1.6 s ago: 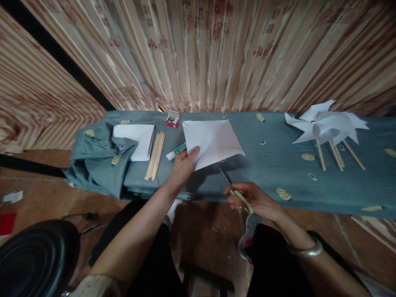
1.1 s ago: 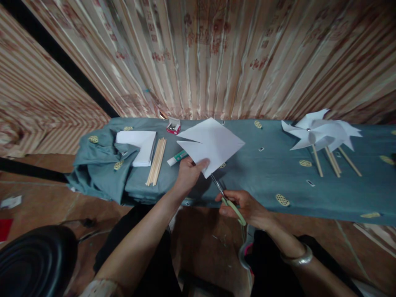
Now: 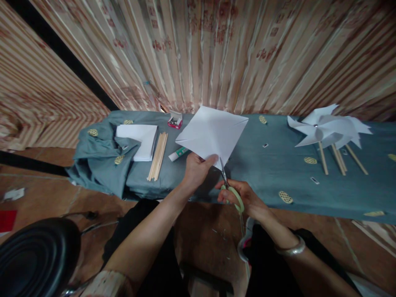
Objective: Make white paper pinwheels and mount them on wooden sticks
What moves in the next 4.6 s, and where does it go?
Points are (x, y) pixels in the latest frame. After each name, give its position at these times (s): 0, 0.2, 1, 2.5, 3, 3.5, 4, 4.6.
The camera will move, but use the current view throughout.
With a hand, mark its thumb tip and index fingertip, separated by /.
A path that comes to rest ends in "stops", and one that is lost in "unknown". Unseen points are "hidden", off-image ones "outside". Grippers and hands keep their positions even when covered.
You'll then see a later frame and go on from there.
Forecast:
white paper square with diagonal slits: (212, 134) (213, 134) (213, 135) (220, 139) (219, 139) (221, 140) (225, 143) (227, 144)
green-handled scissors: (227, 186) (227, 185) (227, 184) (229, 183) (229, 182) (229, 181) (232, 179) (233, 179)
left hand: (218, 157)/(215, 153) (219, 157)/(215, 154) (217, 158)/(216, 156) (219, 161)/(217, 160) (220, 161)/(217, 163) (222, 162)/(219, 164) (226, 165)/(222, 170) (227, 166)/(223, 171)
right hand: (218, 191)/(215, 190) (218, 191)/(215, 190) (218, 191)/(216, 190) (218, 190)/(218, 188) (217, 190)/(219, 187) (218, 189)/(220, 187) (219, 186)/(222, 188) (220, 185)/(225, 190)

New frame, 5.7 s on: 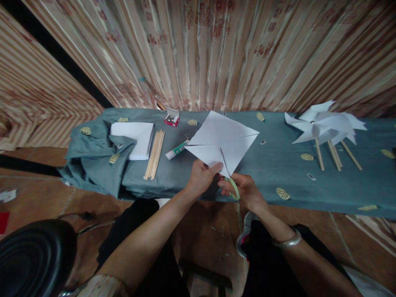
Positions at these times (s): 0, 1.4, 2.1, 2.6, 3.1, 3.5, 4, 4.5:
white paper square with diagonal slits: (222, 142) (231, 174) (236, 137) (219, 151) (210, 134) (215, 136) stops
green-handled scissors: (230, 177) (271, 160) (258, 159) (238, 178) (226, 189) (228, 186) stops
left hand: (224, 165)/(221, 170) (208, 173)/(209, 175) (230, 174)/(220, 158) (219, 162)/(216, 156) (210, 149)/(205, 138) (213, 152)/(209, 142) stops
right hand: (216, 183)/(221, 188) (255, 165)/(253, 159) (247, 156)/(253, 157) (227, 170)/(225, 175) (216, 192)/(214, 192) (218, 189)/(215, 192) stops

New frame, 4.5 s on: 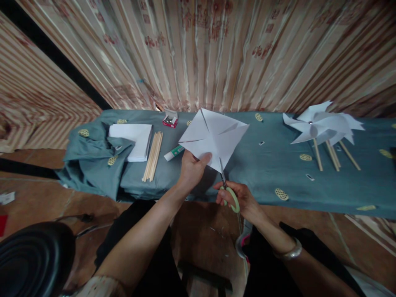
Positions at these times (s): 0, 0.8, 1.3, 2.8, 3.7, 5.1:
white paper square with diagonal slits: (213, 137) (213, 137) (218, 141) (219, 146) (220, 147) (220, 149)
left hand: (211, 153)/(206, 143) (212, 153)/(206, 143) (215, 158)/(209, 150) (217, 162)/(212, 153) (218, 164)/(214, 156) (219, 167)/(215, 161)
right hand: (216, 191)/(215, 191) (214, 191)/(215, 193) (216, 190)/(215, 190) (215, 189)/(217, 191) (217, 189)/(219, 193) (217, 189)/(225, 196)

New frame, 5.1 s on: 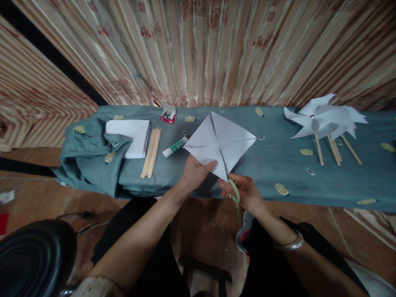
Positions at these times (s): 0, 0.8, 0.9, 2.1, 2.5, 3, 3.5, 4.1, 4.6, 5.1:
white paper square with diagonal slits: (220, 144) (212, 143) (211, 142) (216, 157) (215, 161) stops
green-handled scissors: (230, 181) (230, 184) (235, 185) (265, 161) stops
left hand: (218, 162)/(214, 157) (214, 158)/(210, 150) (211, 155)/(208, 149) (222, 182)/(224, 166) (221, 184)/(222, 167) (222, 185)/(222, 168) (215, 180)/(216, 165) (191, 172)/(197, 164) (191, 169)/(197, 159) (170, 155)/(171, 149)
right hand: (216, 185)/(224, 192) (219, 191)/(222, 187) (226, 193)/(230, 188) (224, 164)/(216, 156) (221, 157)/(212, 151) (217, 145)/(210, 138) (217, 145)/(212, 138) (213, 147)/(211, 142) (217, 154)/(213, 150) (207, 161)/(201, 157)

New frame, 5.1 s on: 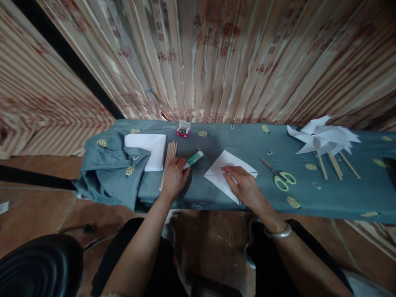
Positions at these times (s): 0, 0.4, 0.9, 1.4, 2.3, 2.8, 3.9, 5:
green and white glue stick: (194, 158) (227, 176) (254, 162) (249, 163) (241, 166) (241, 167) (241, 164) (256, 158)
small white glue cap: (185, 166) (212, 183) (199, 169) stops
left hand: (187, 167)/(187, 162) (222, 187)/(222, 180) (201, 172)/(204, 163) (216, 182)/(222, 172) (237, 198)/(240, 188) (238, 199)/(240, 188) (238, 200)/(240, 189) (234, 196)/(238, 183)
right hand: (226, 175)/(219, 171) (225, 182)/(220, 175) (248, 163)/(247, 164) unknown

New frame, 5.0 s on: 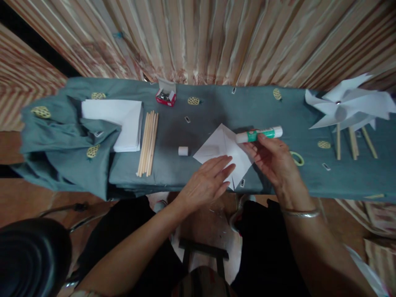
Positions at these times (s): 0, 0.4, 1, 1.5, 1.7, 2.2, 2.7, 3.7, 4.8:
green and white glue stick: (260, 134) (252, 141) (250, 141) (242, 144) (243, 144) (241, 145) (239, 144) (243, 150) (243, 153)
small white glue cap: (183, 151) (183, 150) (217, 169) hidden hidden hidden hidden hidden hidden
left hand: (227, 182)/(234, 166) (183, 154)/(187, 142) (219, 177)/(221, 165) (233, 193)/(236, 182) stops
right hand: (258, 135)/(253, 137) (256, 134)/(246, 140) (247, 139)/(249, 141) (237, 146)/(240, 144) (238, 145)/(242, 145) (236, 146)/(240, 148) (234, 146)/(236, 143) (238, 156)/(241, 147) (240, 158)/(240, 151)

